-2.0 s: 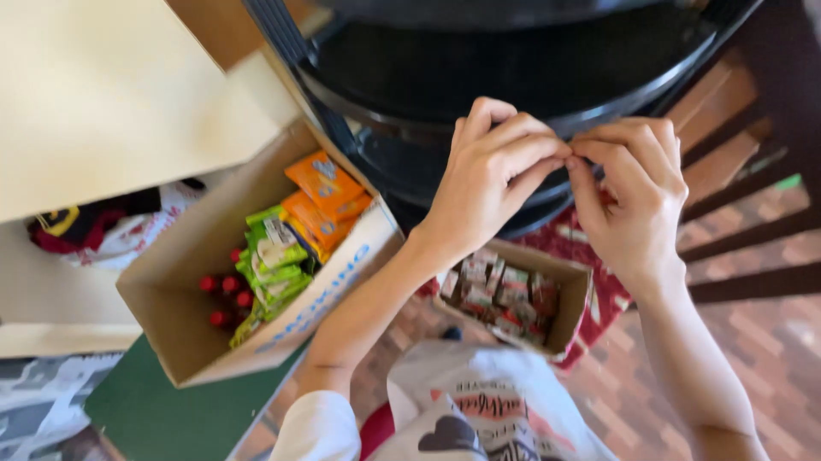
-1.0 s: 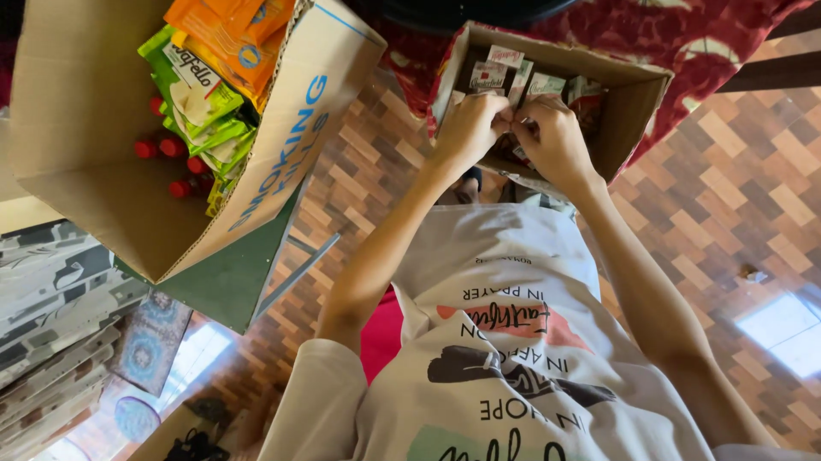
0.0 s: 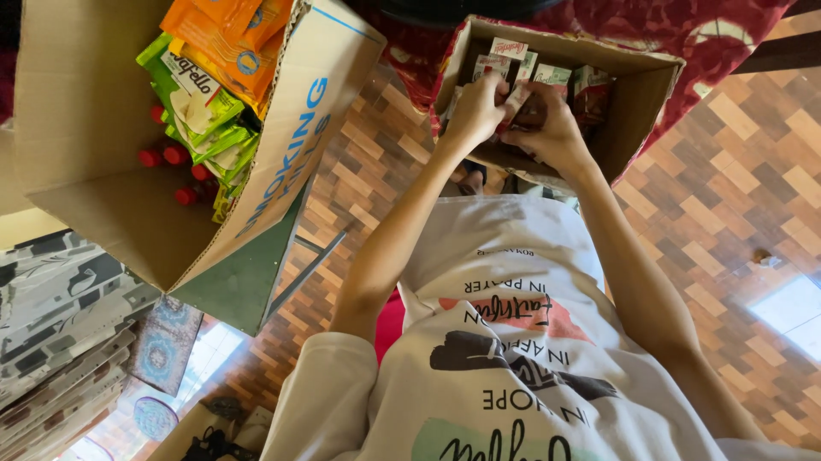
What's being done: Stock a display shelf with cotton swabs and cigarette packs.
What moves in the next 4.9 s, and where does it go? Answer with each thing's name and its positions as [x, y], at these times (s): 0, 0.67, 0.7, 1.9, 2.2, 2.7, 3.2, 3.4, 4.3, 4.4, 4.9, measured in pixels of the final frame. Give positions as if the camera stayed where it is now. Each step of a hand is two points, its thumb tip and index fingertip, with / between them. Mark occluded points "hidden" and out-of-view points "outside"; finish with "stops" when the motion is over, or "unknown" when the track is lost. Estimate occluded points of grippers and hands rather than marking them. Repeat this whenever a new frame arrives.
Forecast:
red and white Chesterfield cigarette pack: [516, 105] [532, 98] [533, 96] [503, 144] [489, 147] [443, 130] outside hidden hidden hidden hidden
left hand: [510, 107]/[502, 92] [529, 100]/[526, 58] [527, 101]/[524, 57] [498, 154]/[488, 98] [485, 161]/[469, 100] [439, 151]/[403, 75] unknown
right hand: [505, 138]/[522, 87] [524, 129]/[543, 67] [525, 130]/[545, 67] [517, 153]/[519, 98] [504, 154]/[502, 96] [466, 134]/[445, 58] unknown

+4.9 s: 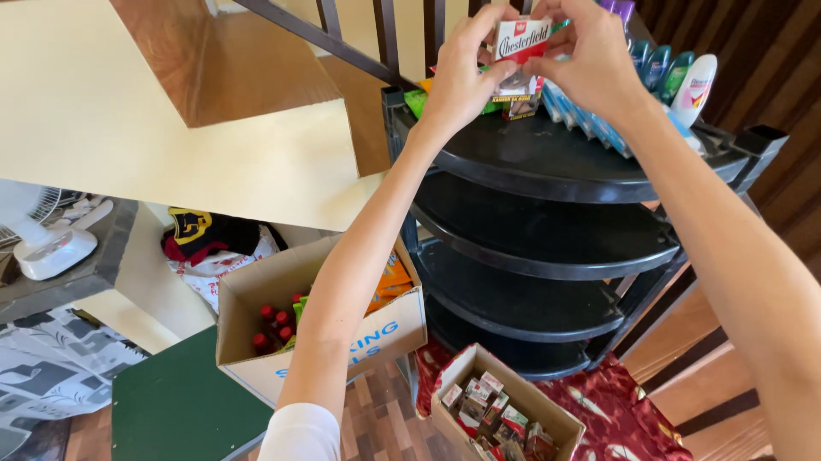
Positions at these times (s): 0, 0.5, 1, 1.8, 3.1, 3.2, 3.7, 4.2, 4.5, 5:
red and white Chesterfield cigarette pack: [520, 59] [513, 68] [496, 87] [480, 109] [479, 113] [478, 113] [479, 113] [484, 111] stops
left hand: [517, 66]/[516, 12] [509, 75]/[508, 28] [490, 90]/[486, 55] [476, 113]/[472, 83] [473, 119]/[471, 90] [473, 119]/[472, 90] [476, 119]/[473, 88] [491, 96]/[486, 84] [520, 124]/[516, 117] [521, 233]/[519, 228]
right hand: [528, 67]/[537, 22] [519, 76]/[528, 29] [502, 92]/[506, 52] [513, 100]/[489, 84] [512, 109]/[486, 88] [510, 110]/[486, 88] [510, 109]/[486, 88] [506, 96]/[501, 81] [526, 125]/[526, 115] [529, 237]/[531, 224]

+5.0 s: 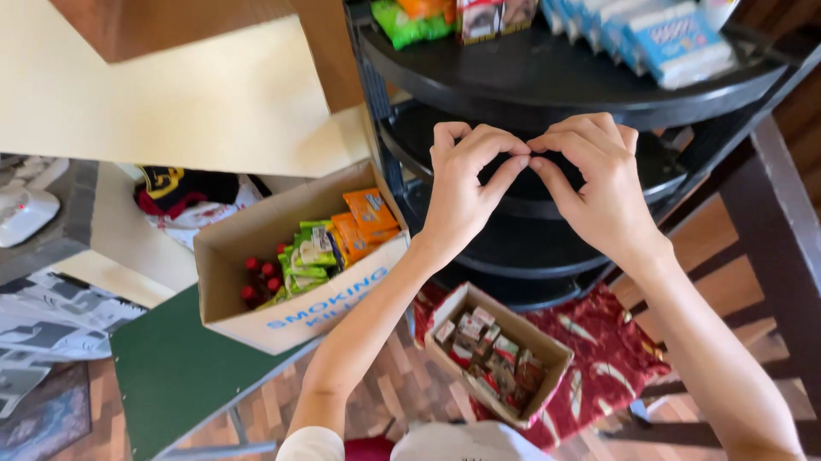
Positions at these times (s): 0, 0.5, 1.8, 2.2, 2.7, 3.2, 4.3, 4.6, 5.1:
red and white Chesterfield cigarette pack: [482, 318] [482, 318] [482, 318] [482, 318] [470, 356] [466, 355] [463, 368] [462, 371] [462, 364]
left hand: [525, 160]/[523, 153] [503, 291]/[501, 284] [473, 404]/[473, 404] [472, 403]/[471, 390] [472, 398]/[474, 385] [470, 381]/[471, 359] [479, 408]/[478, 387] [480, 413]/[480, 402] [492, 410]/[480, 383]
right hand: [533, 164]/[535, 149] [511, 292]/[511, 284] [478, 408]/[476, 402] [477, 406]/[479, 393] [478, 402]/[479, 383] [483, 401]/[492, 373] [491, 415]/[499, 379] [488, 417]/[497, 380] [505, 398]/[494, 385]

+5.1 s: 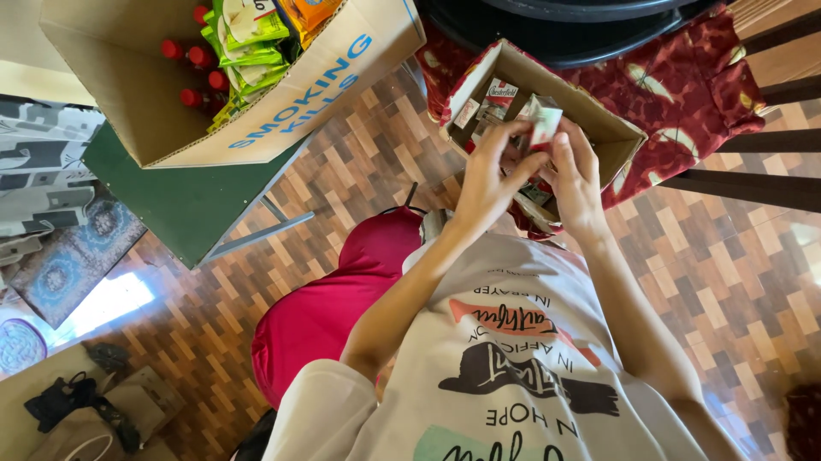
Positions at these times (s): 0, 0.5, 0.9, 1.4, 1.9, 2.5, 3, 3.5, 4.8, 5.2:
red and white Chesterfield cigarette pack: [536, 138] [543, 136] [529, 134] [533, 151] [529, 154] [531, 131] [532, 94] [540, 16] hidden hidden
left hand: [541, 155]/[527, 123] [546, 168]/[537, 130] [526, 159]/[506, 100] [527, 164]/[523, 105] [526, 161]/[520, 111] [528, 137]/[522, 79] [529, 104]/[521, 24] [528, 49]/outside unknown
right hand: [561, 136]/[545, 121] [563, 136]/[544, 133] [545, 158]/[551, 117] [542, 162]/[557, 103] [537, 165]/[551, 111] [541, 139]/[559, 77] [546, 102]/[571, 21] [565, 38]/outside unknown

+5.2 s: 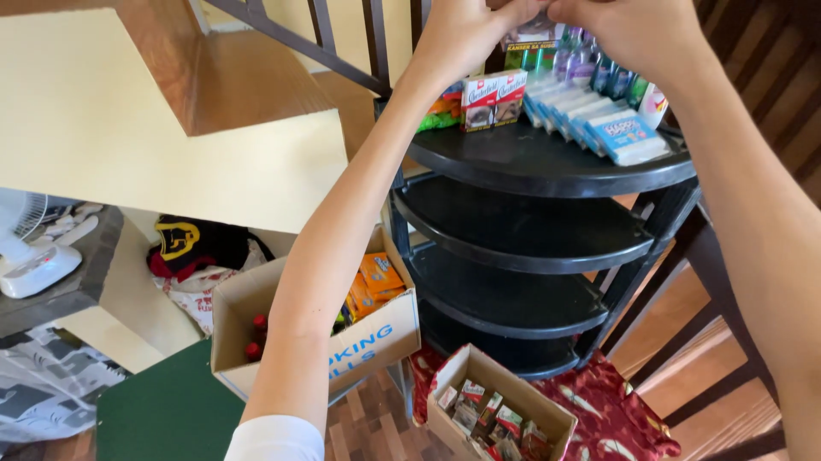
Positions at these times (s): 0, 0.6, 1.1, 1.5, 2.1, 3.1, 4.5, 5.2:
red and white Chesterfield cigarette pack: [534, 23] [526, 4] [504, 66] [501, 92] [496, 107] [495, 118] [499, 124] hidden
left hand: [534, 5]/[529, 1] [522, 14]/outside [500, 71]/[499, 31] [496, 99]/[495, 64] [490, 119]/[490, 89] [484, 129]/[489, 100] [502, 119]/[499, 107] [489, 306]/[486, 298]
right hand: [555, 15]/[563, 1] [535, 17]/outside [509, 76]/[518, 34] [506, 103]/[514, 66] [499, 121]/[505, 87] [498, 127]/[502, 94] [507, 123]/[510, 103] [494, 308]/[495, 296]

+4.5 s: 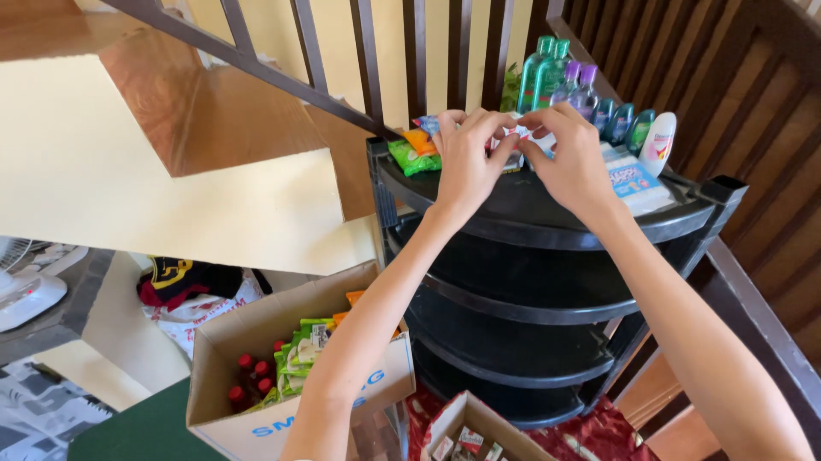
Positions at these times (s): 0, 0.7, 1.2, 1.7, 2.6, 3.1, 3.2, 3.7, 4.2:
red and white Chesterfield cigarette pack: [443, 448] [443, 448] [443, 448] [443, 448] outside outside outside [448, 450] [439, 430]
left hand: [516, 139]/[513, 127] [499, 345]/[495, 336] [492, 457]/[491, 451] outside outside outside outside outside outside
right hand: [521, 144]/[525, 122] [504, 349]/[506, 335] outside/[497, 451] outside outside outside outside outside outside

